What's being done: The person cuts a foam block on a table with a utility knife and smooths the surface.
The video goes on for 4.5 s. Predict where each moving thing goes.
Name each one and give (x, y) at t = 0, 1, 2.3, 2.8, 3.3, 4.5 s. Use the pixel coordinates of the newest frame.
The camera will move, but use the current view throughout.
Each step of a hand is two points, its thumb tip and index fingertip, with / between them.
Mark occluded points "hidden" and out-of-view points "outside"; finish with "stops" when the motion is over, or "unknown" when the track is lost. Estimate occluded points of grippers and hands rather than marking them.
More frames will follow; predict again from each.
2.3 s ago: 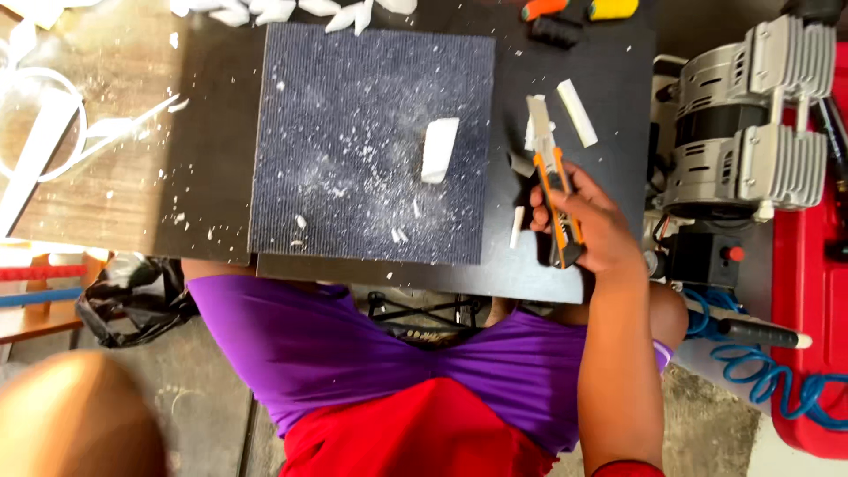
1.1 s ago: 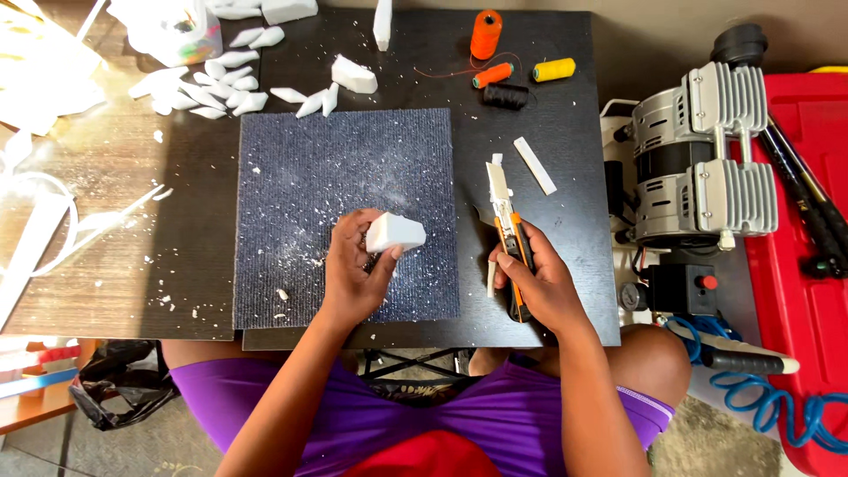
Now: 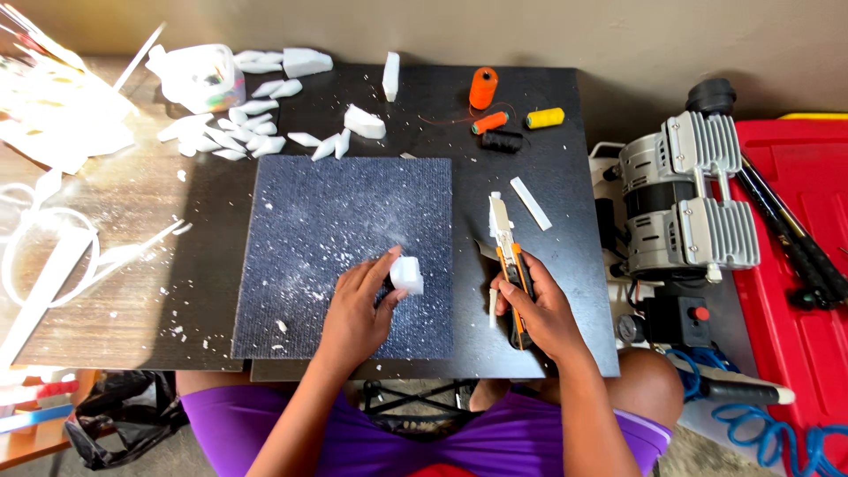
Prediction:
orange and black utility knife: (510, 272) (514, 274) (432, 326) (427, 319) (427, 320) (438, 324)
left hand: (403, 293)/(395, 252) (412, 302)/(403, 264) (407, 300)/(396, 274) (405, 299)/(393, 274) (404, 298)/(393, 275) (392, 298)/(382, 271)
right hand: (505, 285)/(508, 252) (508, 286)/(503, 256) (438, 358)/(440, 312) (433, 350)/(436, 304) (431, 352)/(436, 304) (443, 355)/(446, 314)

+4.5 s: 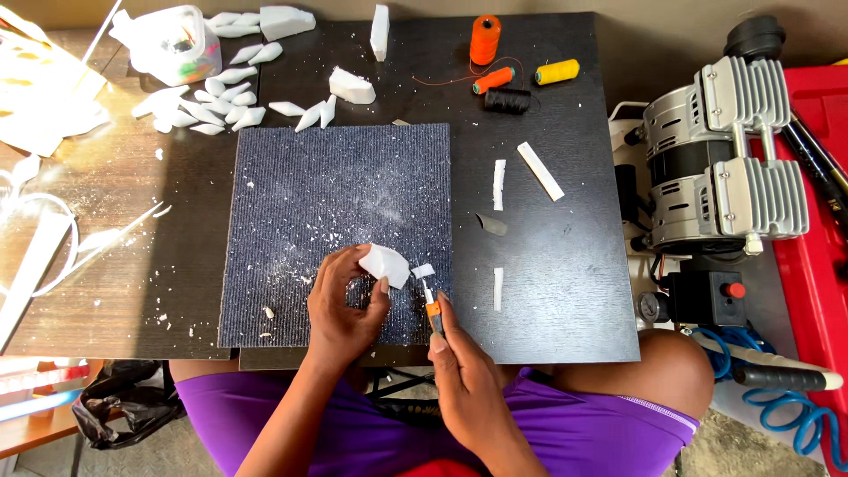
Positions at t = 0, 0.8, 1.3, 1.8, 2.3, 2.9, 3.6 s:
orange and black utility knife: (433, 309) (418, 312) (416, 313) (421, 311) (417, 320) stops
white foam block: (386, 265) (366, 254) (374, 253) (379, 267) (365, 283) (373, 285) (376, 284)
left hand: (381, 282)/(368, 252) (357, 279)/(344, 257) (390, 286)/(357, 273) (390, 288)/(361, 263) (370, 297)/(354, 272) (383, 294)/(372, 267) (388, 294)/(370, 269)
right hand: (438, 344)/(442, 297) (423, 343)/(426, 298) (423, 343)/(424, 298) (426, 344)/(427, 296) (426, 352)/(422, 305) stops

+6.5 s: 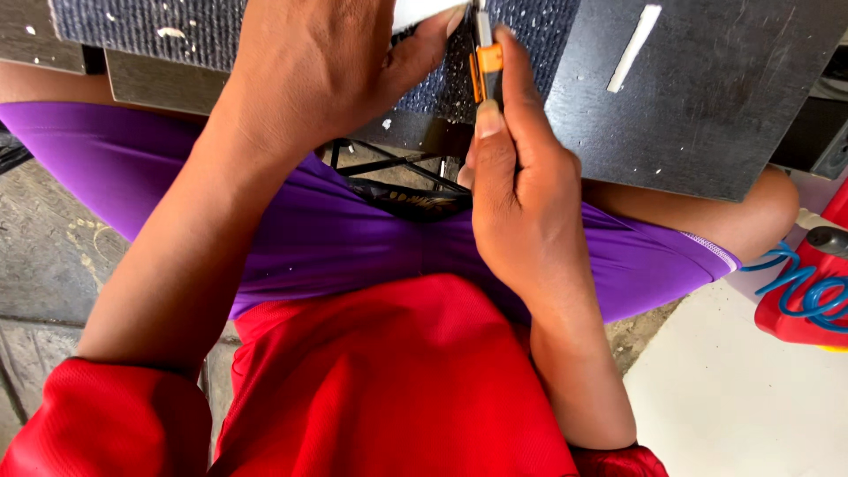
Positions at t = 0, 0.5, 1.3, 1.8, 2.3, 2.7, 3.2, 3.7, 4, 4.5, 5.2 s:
orange and black utility knife: (486, 66) (489, 51) (486, 81) (496, 114) (486, 39) (486, 76) outside outside outside (555, 22) (558, 30)
right hand: (492, 116)/(507, 32) (495, 109)/(502, 22) (492, 139)/(496, 63) (500, 179)/(507, 89) (492, 101)/(498, 6) (505, 147)/(495, 46) (595, 59)/outside outside (563, 18)/outside (525, 96)/outside (538, 99)/(550, 13)

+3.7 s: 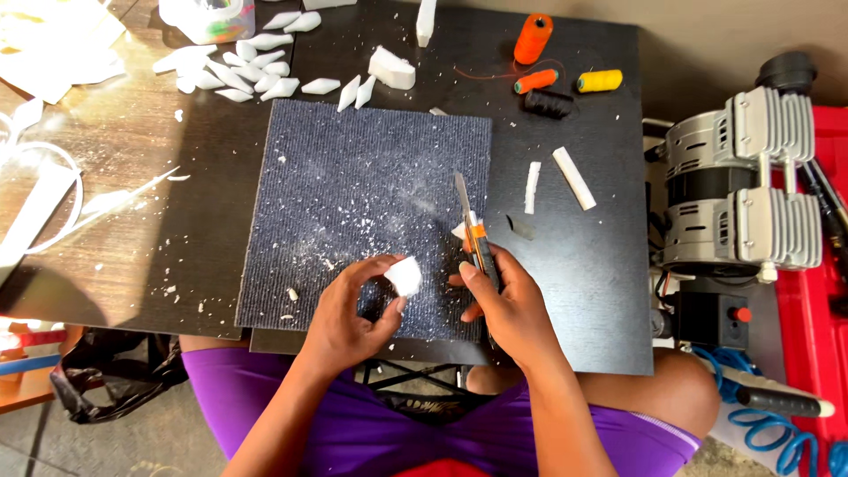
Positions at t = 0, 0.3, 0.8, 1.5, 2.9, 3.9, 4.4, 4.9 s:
orange and black utility knife: (478, 236) (468, 266) (470, 294) (475, 296) (458, 313) (447, 320) (441, 310) (440, 310)
white foam block: (403, 276) (402, 268) (411, 257) (408, 260) (403, 261) (415, 269) stops
left hand: (402, 300)/(388, 267) (401, 286)/(399, 253) (413, 282)/(410, 254) (408, 278)/(411, 244) (409, 279)/(402, 247) (418, 284)/(412, 263) stops
right hand: (466, 265)/(467, 241) (463, 298)/(459, 266) (461, 330)/(468, 283) (471, 329)/(473, 287) (466, 350)/(467, 299) (456, 355)/(454, 304) (450, 341)/(449, 297) (448, 342)/(447, 299)

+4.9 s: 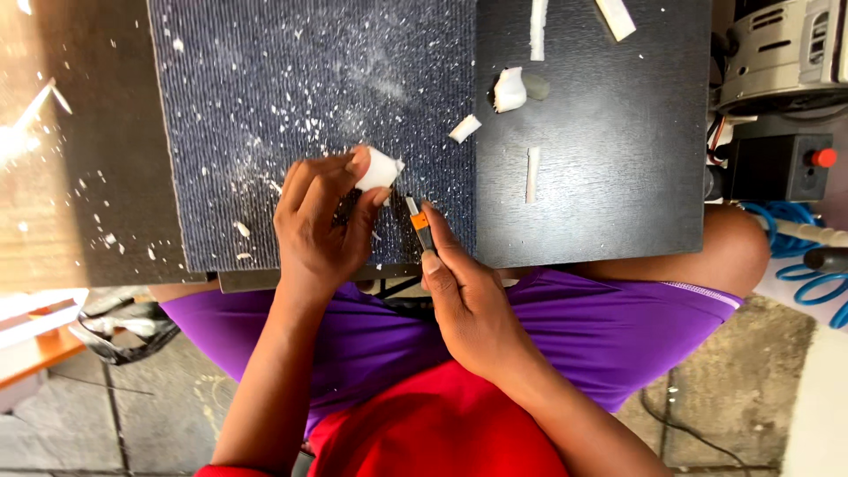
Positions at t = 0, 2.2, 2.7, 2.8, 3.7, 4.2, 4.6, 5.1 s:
orange and black utility knife: (419, 221) hidden (406, 256) (404, 257) (389, 227) (392, 239) (392, 228) (393, 216)
white foam block: (378, 170) (361, 181) (355, 192) (354, 191) (353, 190) stops
left hand: (380, 189)/(364, 157) (373, 206)/(351, 186) (359, 224)/(333, 197) (360, 222)/(336, 197) (356, 221)/(341, 199) (355, 216)/(339, 196) stops

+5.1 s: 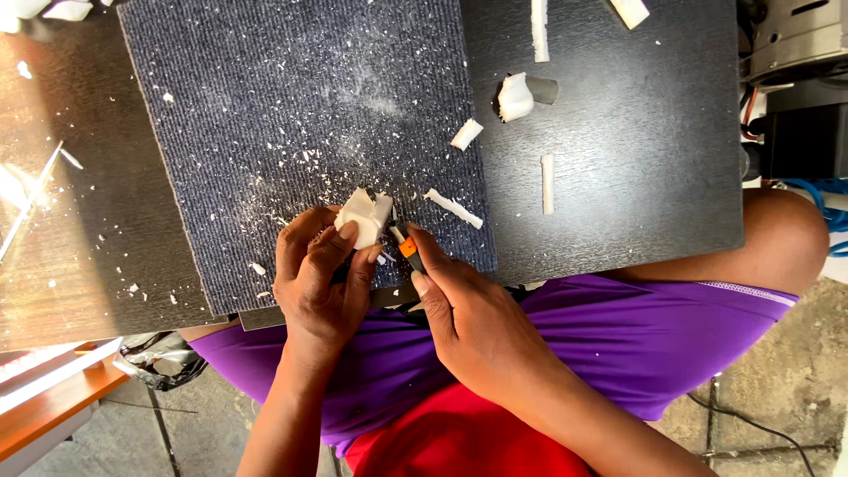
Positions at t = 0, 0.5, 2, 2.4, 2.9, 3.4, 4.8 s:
orange and black utility knife: (408, 248) (413, 244) (409, 282) (404, 280) (388, 252) (394, 242) (443, 271)
white foam block: (362, 219) (367, 220) (358, 225) (358, 222) (346, 225) (352, 224) (367, 236)
right hand: (418, 284)/(412, 228) (422, 282)/(416, 226) (429, 325)/(414, 256) (421, 323)/(408, 253) (403, 296)/(394, 229) (408, 282)/(402, 220) (467, 299)/(438, 251)

